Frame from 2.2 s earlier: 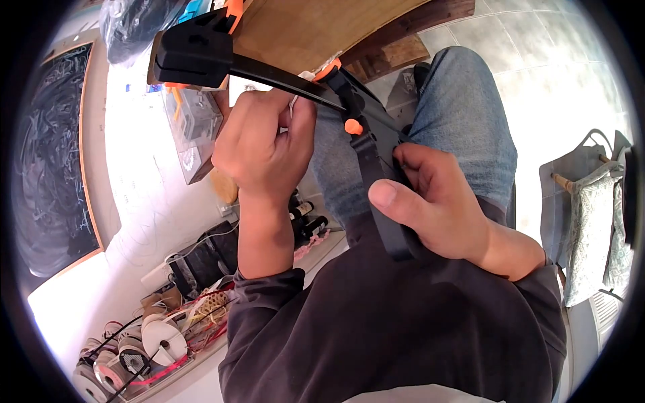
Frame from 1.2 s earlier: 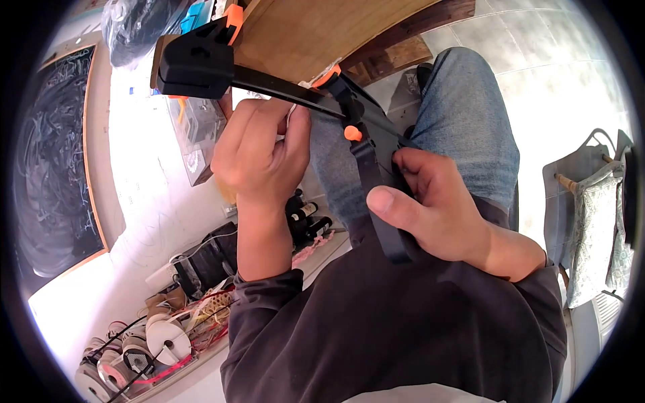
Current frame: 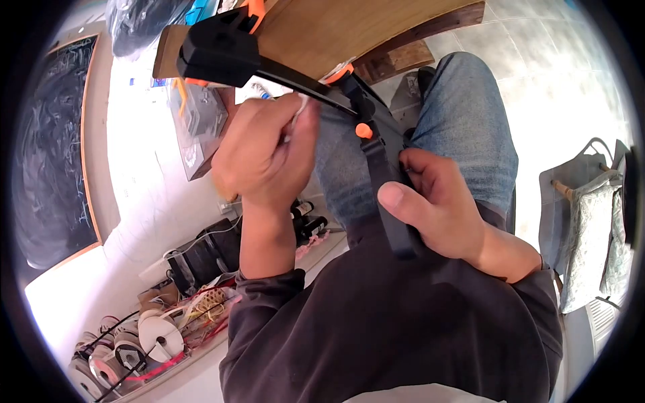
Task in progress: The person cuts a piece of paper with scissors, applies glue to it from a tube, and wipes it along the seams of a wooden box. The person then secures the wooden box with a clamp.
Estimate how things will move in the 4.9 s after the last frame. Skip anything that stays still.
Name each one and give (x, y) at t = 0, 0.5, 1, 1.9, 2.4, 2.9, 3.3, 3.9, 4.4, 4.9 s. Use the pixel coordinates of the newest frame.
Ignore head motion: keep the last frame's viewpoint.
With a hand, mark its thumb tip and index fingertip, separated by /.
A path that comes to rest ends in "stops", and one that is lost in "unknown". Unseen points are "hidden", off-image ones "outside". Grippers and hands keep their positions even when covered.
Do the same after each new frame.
black and orange bar clamp: (368, 123) (365, 123) (367, 121) (358, 121) (367, 109) (363, 97) (362, 97) (368, 97) (331, 120) (311, 108)
wooden box with compartments: (328, 28) (328, 28) (342, 21) outside outside outside outside outside outside outside
small piece of white paper: (300, 105) (322, 76) (323, 81) (243, 63) (250, 65) stops
left hand: (309, 98)/(297, 102) (316, 87)/(312, 86) (311, 91)/(302, 94) (241, 69)/(234, 73) (339, 133)/(338, 113) (395, 173)/(382, 129) (403, 173)/(395, 130) (417, 177)/(404, 136) (392, 289)/(392, 166) (376, 314)/(398, 191)
right hand: (373, 191)/(382, 193) (372, 190)/(383, 193) (374, 189)/(391, 197) (376, 194)/(379, 187) (382, 167)/(377, 158) (374, 136)/(382, 132) (444, 43)/(433, 46) (376, 46)/(377, 41) unknown

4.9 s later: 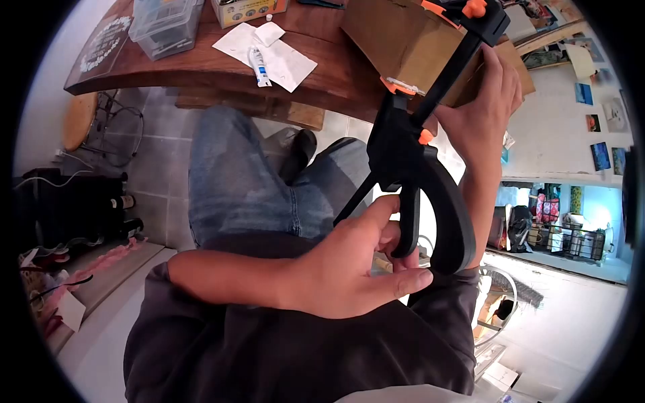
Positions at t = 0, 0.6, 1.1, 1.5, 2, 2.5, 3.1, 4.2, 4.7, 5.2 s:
black and orange bar clamp: (401, 143) (449, 175) (451, 184) (428, 164) (419, 161) (510, 204) (538, 228) (549, 250) (548, 235) (559, 152)
wooden box with compartments: (418, 45) (452, 50) (463, 56) (453, 51) (442, 48) (501, 57) (516, 68) (530, 85) (531, 107) (507, 195)
left hand: (423, 279)/(419, 213) (420, 330)/(446, 236) (410, 318)/(444, 260) (403, 308)/(426, 253) (400, 309)/(419, 256) (373, 355)/(414, 337) (374, 397)/(389, 378) (387, 368)/(394, 353) (396, 362)/(399, 347) (362, 355)/(402, 338)
right hand: (435, 95)/(479, 38) (459, 99)/(510, 69) (463, 107)/(515, 87) (456, 102)/(512, 79) (446, 103)/(504, 78) (505, 116)/(557, 109) (521, 126)/(558, 124) (541, 185)/(551, 142) (546, 193)/(544, 146) (532, 195)/(534, 153)

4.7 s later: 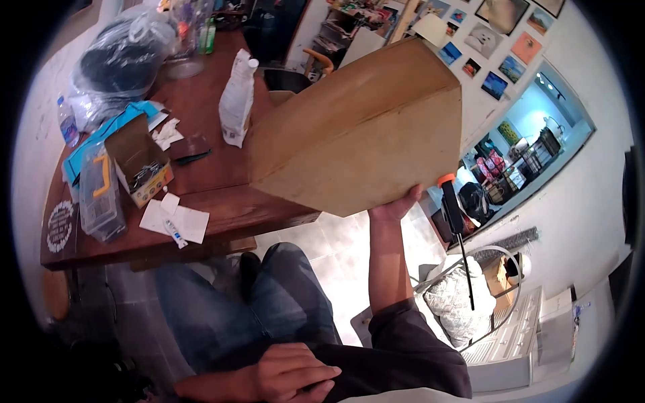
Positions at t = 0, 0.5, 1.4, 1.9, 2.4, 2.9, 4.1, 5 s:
black and orange bar clamp: (453, 210) (421, 142) (420, 247) (346, 267) (280, 270) (272, 275) (273, 258) (290, 257)
wooden box with compartments: (368, 136) (401, 211) (389, 145) (369, 171) (346, 182) (336, 178) (347, 170) (328, 165)
left hand: (339, 382)/(335, 371) (328, 390)/(340, 365) (336, 347)/(330, 305) (302, 316)/(304, 302) (274, 305)/(274, 313) (277, 314)/(274, 320) (274, 317)/(272, 324) (279, 319)/(271, 329)
right hand: (421, 187)/(403, 151) (421, 193)/(402, 161) (400, 190)/(442, 162) (384, 199)/(430, 162) (369, 182)/(399, 146) (367, 165)/(397, 137) (354, 184)/(398, 132) (345, 195)/(365, 130)

